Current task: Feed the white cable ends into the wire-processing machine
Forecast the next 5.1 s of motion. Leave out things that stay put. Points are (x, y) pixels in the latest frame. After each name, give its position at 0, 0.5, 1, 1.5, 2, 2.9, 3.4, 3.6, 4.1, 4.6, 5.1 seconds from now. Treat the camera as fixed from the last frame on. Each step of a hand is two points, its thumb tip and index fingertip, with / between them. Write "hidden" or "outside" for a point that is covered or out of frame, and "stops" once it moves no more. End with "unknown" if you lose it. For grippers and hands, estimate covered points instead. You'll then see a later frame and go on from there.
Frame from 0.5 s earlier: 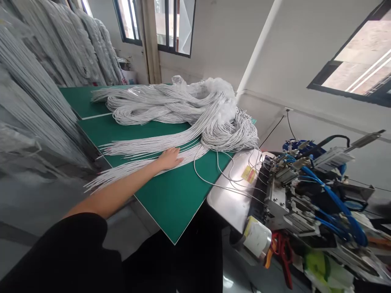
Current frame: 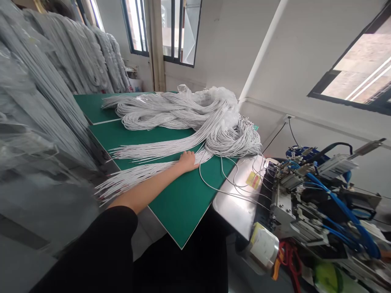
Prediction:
bundle of white cables: (165, 168) (168, 168) (166, 174) (178, 177) (185, 181) (234, 203) (235, 222) (235, 219) (245, 211) stops
thin bundle of white cables: (159, 166) (164, 168) (161, 174) (172, 175) (180, 178) (159, 168) (185, 158) stops
left hand: (200, 165)/(193, 154) (188, 172)/(186, 166) (176, 176)/(177, 174) (184, 175)/(185, 178) (194, 165)/(192, 173) (169, 167)/(171, 169) (191, 175)/(196, 161) (233, 206)/(247, 202) (250, 217)/(252, 218) (259, 221)/(271, 227) (256, 217)/(264, 220)

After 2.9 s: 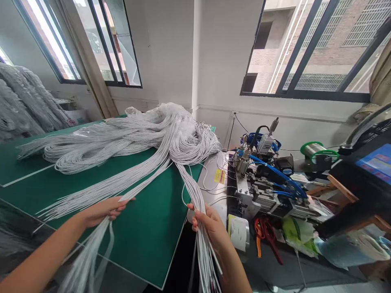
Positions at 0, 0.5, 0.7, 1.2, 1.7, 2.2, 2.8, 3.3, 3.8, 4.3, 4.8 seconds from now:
bundle of white cables: (199, 208) (205, 225) (205, 222) (215, 209) (210, 208) (211, 209) (211, 210) (215, 210) (213, 210) (211, 209) (209, 211)
thin bundle of white cables: (116, 206) (146, 182) stops
white cable: hidden hidden hidden hidden (237, 217) (236, 211) (236, 209) (234, 208) (233, 208) (227, 196) (227, 196)
white cable: hidden hidden hidden hidden hidden hidden hidden hidden hidden (240, 246) (240, 224)
left hand: (129, 199)/(133, 201) (155, 198)/(157, 181) (202, 210)/(212, 201) (222, 212)/(224, 212) (226, 213)/(235, 213) (223, 211)/(230, 209) (224, 210)/(231, 211) (222, 208)/(229, 209) (219, 208)/(225, 209) (218, 210)/(226, 203) (220, 213)/(231, 214)
right hand: (195, 209)/(191, 206) (205, 240)/(203, 219) (211, 246)/(209, 221) (228, 229)/(225, 220) (248, 223)/(248, 223) (251, 212)/(251, 218) (248, 209)/(247, 216) (246, 211)/(249, 221) (245, 212)/(248, 221) (250, 254)/(253, 266) (256, 228)/(257, 236)

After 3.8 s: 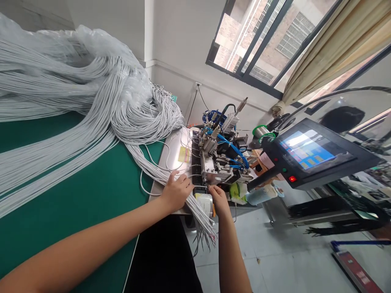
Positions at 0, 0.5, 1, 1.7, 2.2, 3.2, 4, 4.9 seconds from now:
white cable: (200, 186) (195, 175) (195, 175) hidden hidden hidden hidden hidden
white cable: hidden (209, 221) (209, 201) (203, 195) (204, 193) (205, 191) (201, 187) (196, 175)
left hand: (186, 188)/(192, 188) (185, 189)/(193, 181) (189, 194)/(199, 193) (191, 194)/(191, 196) (191, 193)/(194, 195) (191, 190)/(197, 190) (189, 185)/(193, 185) (186, 187)/(193, 185)
right hand: (209, 186)/(210, 193) (216, 223)/(216, 230) (221, 200)/(220, 206) (216, 190)/(216, 195) (217, 187)/(214, 187) (212, 190)/(212, 192) (209, 185)/(211, 192) (211, 223)/(210, 227)

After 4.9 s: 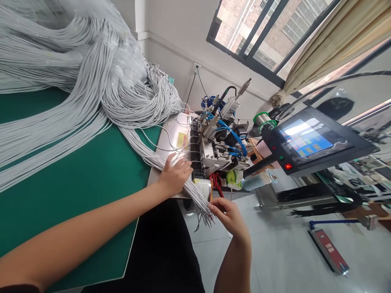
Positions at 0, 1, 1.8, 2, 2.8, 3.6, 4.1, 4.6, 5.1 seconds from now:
white cable: (205, 200) (203, 174) (201, 172) (201, 173) (195, 162) hidden hidden hidden hidden
white cable: hidden hidden hidden hidden hidden (206, 179) (205, 171) (201, 172) (199, 172)
left hand: (185, 173)/(193, 171) (193, 176)/(196, 177) (190, 173)/(195, 172) (190, 172)/(194, 172) (185, 173)/(191, 169) (188, 173)/(197, 173) (192, 176)/(200, 175) (189, 174)/(194, 174) (187, 173)/(191, 174)
right hand: (210, 206)/(209, 210) (213, 169)/(212, 174) (208, 172)/(210, 179) (208, 173)/(210, 178) (211, 203)/(211, 208) (218, 177)/(217, 180) (217, 167)/(215, 173) (208, 172)/(209, 178) (207, 172)/(209, 179)

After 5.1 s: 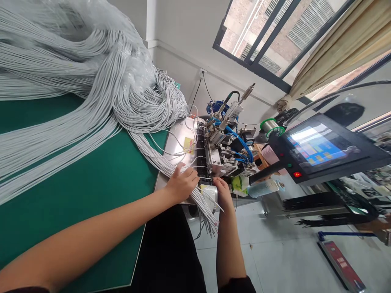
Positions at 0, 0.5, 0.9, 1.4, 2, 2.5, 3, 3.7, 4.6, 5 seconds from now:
white cable: (205, 178) (201, 166) hidden hidden hidden hidden hidden hidden hidden hidden
white cable: (215, 203) (213, 202) (221, 193) (219, 189) (216, 188) (210, 182) (208, 178) (207, 178) (202, 166) hidden
left hand: (193, 179)/(197, 180) (191, 179)/(197, 180) (193, 181)/(204, 179) (201, 185)/(196, 187) (198, 183)/(200, 185) (197, 181)/(201, 181) (197, 178)/(199, 178) (195, 179)/(200, 178) stops
right hand: (213, 178)/(214, 185) (224, 212)/(223, 217) (236, 199)/(233, 200) (235, 190)/(232, 190) (232, 190)/(228, 189) (217, 180)/(216, 180) (215, 178)/(214, 184) (214, 178)/(215, 182) (219, 216)/(218, 219) (220, 219)/(220, 224)

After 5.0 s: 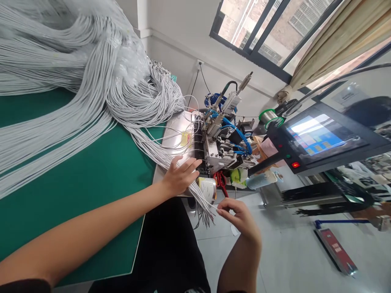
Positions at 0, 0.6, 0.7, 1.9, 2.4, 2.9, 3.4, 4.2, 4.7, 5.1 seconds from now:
white cable: (213, 206) (207, 176) (206, 176) (204, 170) (199, 162) (199, 162) hidden hidden hidden hidden
white cable: hidden hidden hidden hidden hidden hidden (207, 204) (214, 183) (213, 181) (206, 173)
left hand: (192, 173)/(196, 175) (196, 173)/(197, 176) (194, 172)/(195, 176) (194, 171)/(197, 172) (190, 172)/(196, 170) (191, 172)/(195, 174) (196, 177)/(202, 179) (198, 179)/(194, 183) (197, 178)/(197, 181) (195, 174)/(199, 173)
right hand: (218, 210)/(218, 215) (220, 172)/(219, 179) (219, 173)/(218, 178) (212, 171)/(214, 176) (219, 176)/(218, 183) (214, 214)/(213, 215) (212, 213)/(213, 216) (228, 183)/(225, 181) (227, 180)/(223, 179) (213, 174)/(213, 175)

